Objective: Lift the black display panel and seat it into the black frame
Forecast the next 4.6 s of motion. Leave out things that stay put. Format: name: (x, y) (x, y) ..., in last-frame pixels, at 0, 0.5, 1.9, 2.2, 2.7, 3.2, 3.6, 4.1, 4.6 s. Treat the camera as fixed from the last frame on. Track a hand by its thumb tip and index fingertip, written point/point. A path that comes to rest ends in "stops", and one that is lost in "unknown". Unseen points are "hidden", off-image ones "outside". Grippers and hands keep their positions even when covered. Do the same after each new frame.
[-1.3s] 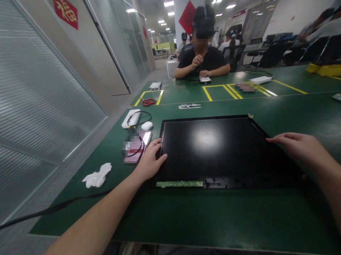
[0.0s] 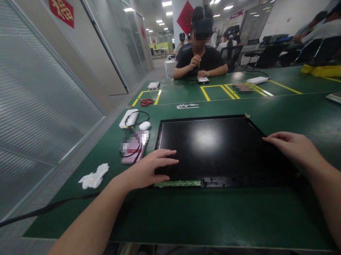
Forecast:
left hand: (166, 177)/(179, 163) (167, 175)/(182, 168) (157, 153)/(162, 145) (156, 154)/(159, 148) (156, 155)/(160, 149) (156, 156)/(161, 145) (156, 153)/(154, 132) (159, 150)/(150, 136) (161, 149)/(156, 138)

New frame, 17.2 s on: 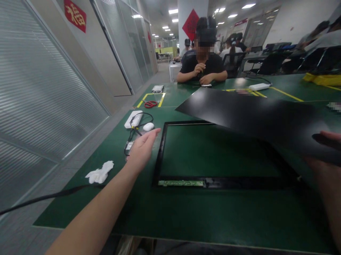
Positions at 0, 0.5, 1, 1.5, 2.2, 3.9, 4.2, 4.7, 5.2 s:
black display panel: (258, 119) (230, 139) (210, 137) (215, 139) (217, 140) (216, 143) (218, 143) (218, 140) (215, 140)
left hand: (157, 129)/(160, 132) (159, 134)/(164, 142) (162, 141)/(160, 132) (167, 146)/(164, 138) (167, 153)/(163, 138) (168, 155)/(167, 143) (168, 155)/(166, 141) (168, 152)/(166, 136) (168, 152)/(165, 137)
right hand: (313, 133)/(318, 134) (293, 138)/(300, 135) (264, 144)/(262, 131) (263, 144)/(266, 131) (263, 146)/(268, 134) (261, 146)/(267, 137) (261, 146)/(266, 135) stops

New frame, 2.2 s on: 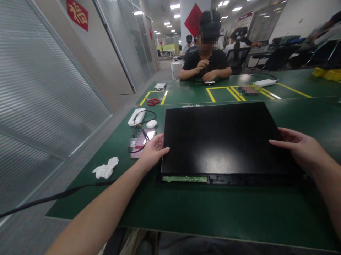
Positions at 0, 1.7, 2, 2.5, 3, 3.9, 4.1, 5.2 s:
black display panel: (221, 137) (220, 140) (222, 139) (222, 137) (219, 137) (219, 138) (218, 139) (218, 145)
left hand: (171, 149)/(167, 135) (172, 151)/(171, 139) (172, 151)/(170, 138) (172, 148)/(169, 133) (171, 149)/(169, 134) (171, 148)/(168, 133) (170, 148)/(167, 134) (174, 149)/(171, 141)
right hand: (268, 142)/(274, 131) (267, 143)/(272, 134) (267, 143)/(272, 132) (268, 142)/(274, 130) (267, 142)/(274, 130) (266, 142)/(272, 132) (266, 141)/(271, 132) (262, 144)/(267, 138)

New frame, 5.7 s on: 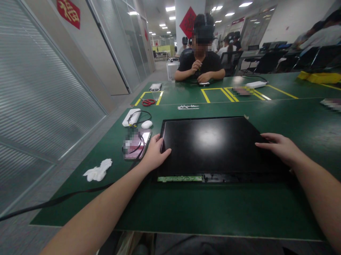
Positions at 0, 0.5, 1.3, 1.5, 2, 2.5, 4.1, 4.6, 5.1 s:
left hand: (169, 149)/(166, 140) (169, 150)/(169, 140) (168, 150)/(166, 138) (166, 150)/(162, 136) (164, 151)/(162, 138) (161, 150)/(164, 138) (168, 146)/(168, 139) (166, 143)/(169, 138) unknown
right hand: (253, 143)/(258, 137) (253, 143)/(258, 138) (263, 141)/(261, 136) (268, 141)/(266, 137) (265, 144)/(264, 141) stops

